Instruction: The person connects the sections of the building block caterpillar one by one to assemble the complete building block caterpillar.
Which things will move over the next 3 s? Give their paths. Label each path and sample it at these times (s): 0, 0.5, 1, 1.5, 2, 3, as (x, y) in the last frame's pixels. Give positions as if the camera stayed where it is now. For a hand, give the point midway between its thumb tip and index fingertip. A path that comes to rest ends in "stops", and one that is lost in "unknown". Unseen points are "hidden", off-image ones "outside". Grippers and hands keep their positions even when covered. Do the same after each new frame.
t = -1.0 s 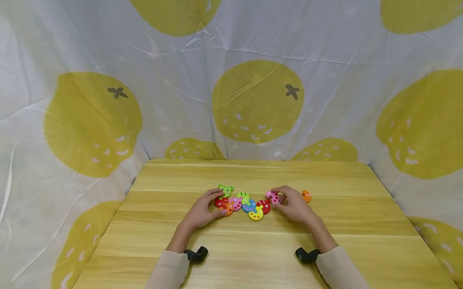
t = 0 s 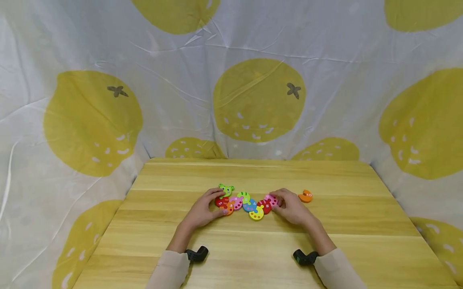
orange caterpillar tail block: (306, 196) (306, 196) (305, 197) (306, 197) (305, 197) (285, 200)
right hand: (266, 202) (272, 200) (293, 195) (302, 195) (300, 197) (278, 202)

